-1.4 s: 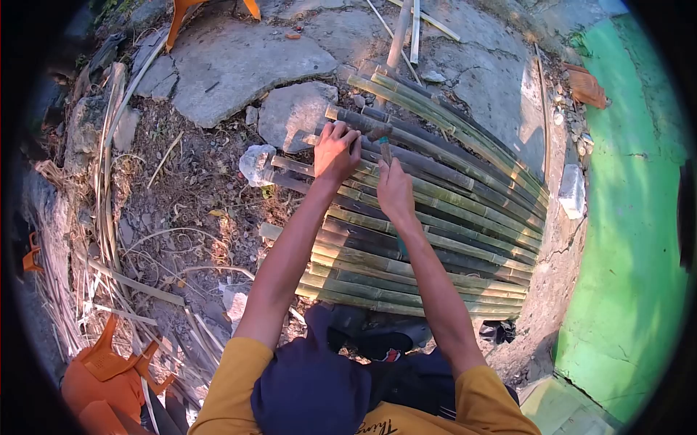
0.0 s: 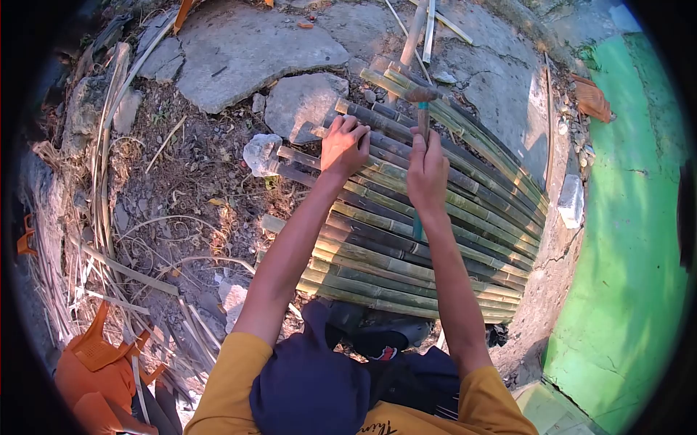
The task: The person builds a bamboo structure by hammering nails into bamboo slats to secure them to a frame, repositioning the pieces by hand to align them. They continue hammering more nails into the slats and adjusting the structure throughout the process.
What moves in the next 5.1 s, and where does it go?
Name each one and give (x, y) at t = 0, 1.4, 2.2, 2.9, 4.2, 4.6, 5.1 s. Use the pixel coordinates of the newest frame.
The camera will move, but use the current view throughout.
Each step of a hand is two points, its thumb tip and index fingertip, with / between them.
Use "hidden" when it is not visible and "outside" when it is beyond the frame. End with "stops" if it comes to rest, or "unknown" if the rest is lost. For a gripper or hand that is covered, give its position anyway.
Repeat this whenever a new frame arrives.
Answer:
hammer with teal handle: (423, 133) (403, 123) (428, 145) (407, 161) (422, 137) (414, 149) (393, 160)
right hand: (418, 130)/(416, 139) (402, 132)/(407, 140) (416, 148)/(413, 154) (397, 162)/(400, 170) (408, 142)/(409, 152) (405, 152)/(406, 160) (395, 161)/(399, 172)

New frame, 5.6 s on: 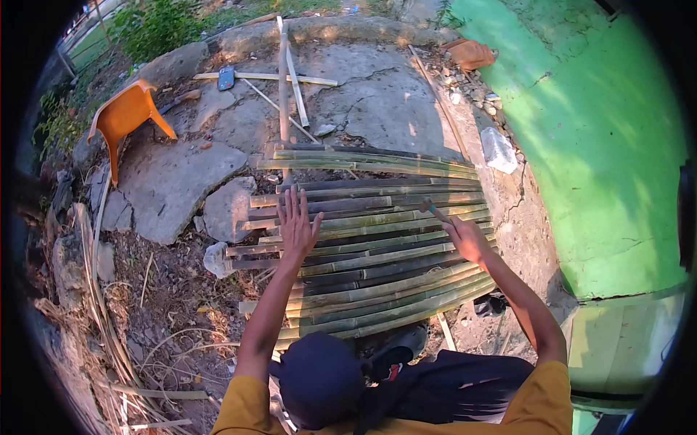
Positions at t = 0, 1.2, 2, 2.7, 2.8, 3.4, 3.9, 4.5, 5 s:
hammer with teal handle: (441, 217) (470, 333) (478, 344) (496, 303) (497, 302) (497, 305) (498, 307) (502, 308) (513, 315)
left hand: (321, 210)/(302, 187) (280, 187)/(272, 185) (301, 194)/(305, 183) (323, 266)/(310, 238) (324, 266)/(311, 238) (320, 234)/(305, 208) (369, 265)/(364, 239) (376, 277)/(378, 259) (426, 271)/(431, 261)
right hand: (445, 221)/(452, 224) (468, 333)/(466, 344) (473, 343)/(475, 348) (488, 299)/(494, 299) (490, 299)/(494, 297) (486, 303)/(491, 301) (487, 305)/(492, 302) (496, 301)/(501, 303) (507, 309)/(509, 311)

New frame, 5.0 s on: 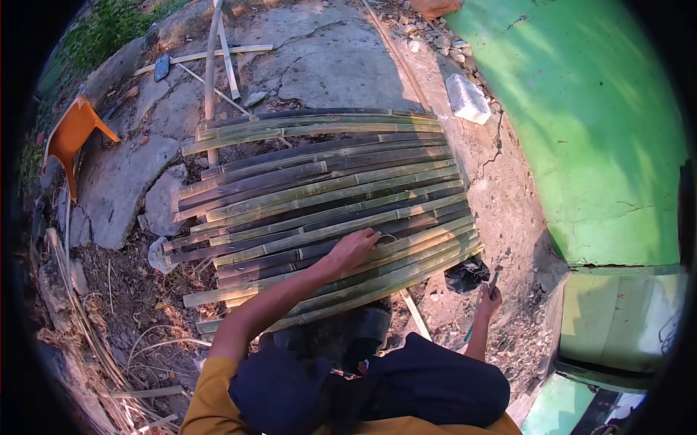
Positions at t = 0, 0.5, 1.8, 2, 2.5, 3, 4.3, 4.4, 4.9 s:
hammer with teal handle: (491, 288) (494, 305) (489, 287) (489, 278) (483, 270) (483, 272) (217, 157) (216, 157) (222, 152)
left hand: (374, 245)/(380, 233) (389, 248)/(388, 241) (279, 268)/(249, 242) (274, 272)/(245, 245) (273, 253)/(246, 225) (274, 234)/(251, 206) (215, 182)/(211, 175) (216, 180)/(212, 175) (202, 180)/(200, 171)
right hand: (484, 281)/(488, 283) (487, 297)/(491, 298) (482, 279)/(486, 278) (480, 271)/(482, 271) (474, 264)/(479, 262) (475, 265)/(478, 263) (211, 172)/(220, 159) (211, 172)/(220, 160) (214, 169)/(224, 154)

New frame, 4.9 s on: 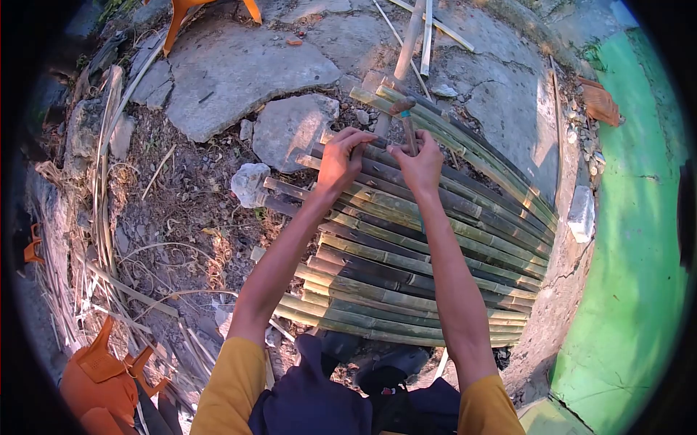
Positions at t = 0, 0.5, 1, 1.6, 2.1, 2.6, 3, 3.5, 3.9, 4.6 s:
hammer with teal handle: (409, 133) (398, 132) (399, 131) (395, 131) (396, 130) (398, 131) (404, 168) (405, 160) stops
left hand: (369, 144)/(374, 134) (363, 142)/(368, 132) (360, 142)/(365, 132) (362, 144)/(365, 133) (372, 153)/(369, 136) (379, 151)/(374, 144) stops
right hand: (390, 144)/(408, 135) (382, 144)/(401, 133) (383, 145)/(401, 133) (380, 145)/(398, 132) (380, 145)/(397, 132) (385, 136)/(398, 130) (403, 172)/(406, 162) (401, 167)/(404, 155) (405, 168)/(409, 157) (403, 167)/(407, 162)

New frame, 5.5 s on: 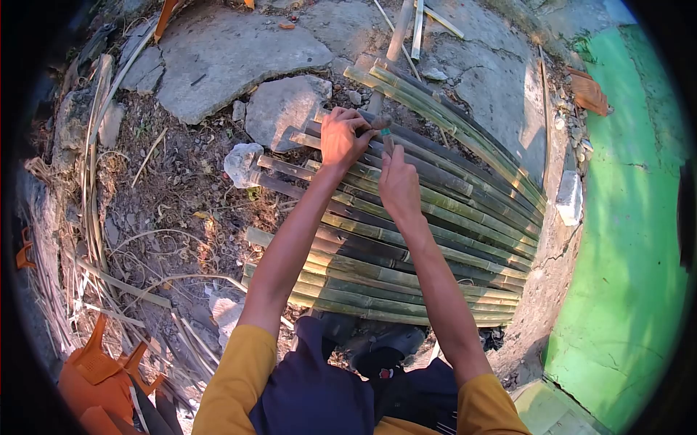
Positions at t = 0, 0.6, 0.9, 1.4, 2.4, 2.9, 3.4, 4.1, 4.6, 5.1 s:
hammer with teal handle: (389, 147) (398, 135) (391, 144) (404, 139) (387, 146) (399, 137) (412, 141) (410, 141) (383, 149) (395, 143)
left hand: (375, 130)/(368, 126) (374, 133)/(370, 124) (375, 132)/(370, 125) (374, 130)/(369, 129) (373, 129)/(368, 127) (375, 129)/(369, 127) (368, 130)/(365, 123) (345, 120)/(342, 114) stops
right hand: (385, 150)/(392, 153) (394, 139)/(396, 145) (388, 145)/(390, 146) (397, 141)/(398, 147) (384, 147)/(390, 155) (391, 141)/(398, 149) (404, 138)/(403, 146) (403, 144)/(401, 142) (385, 149)/(387, 156) (389, 146)/(392, 153)

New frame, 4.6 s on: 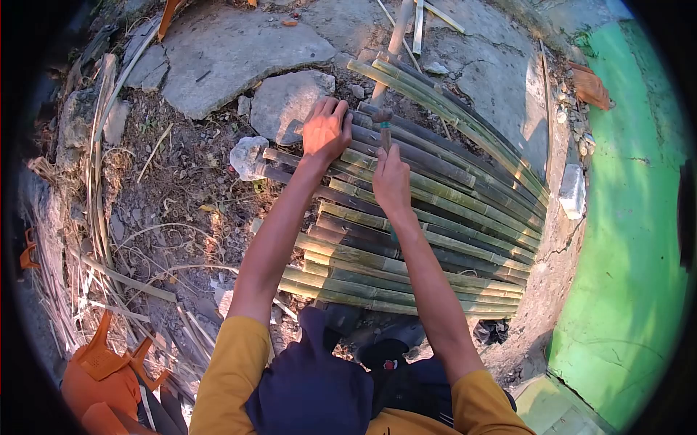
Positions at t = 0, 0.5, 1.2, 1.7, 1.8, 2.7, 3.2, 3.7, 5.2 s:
hammer with teal handle: (386, 140) (397, 135) (385, 141) (381, 139) (395, 132) (389, 143) (407, 110) (388, 111) (411, 136)
right hand: (388, 140)/(390, 147) (391, 137)/(394, 144) (380, 141)/(384, 149) (377, 142)/(381, 150) (389, 135)/(389, 143) (381, 142)/(385, 147) (409, 116)/(410, 107) (391, 122)/(395, 106) (399, 138)/(399, 129)

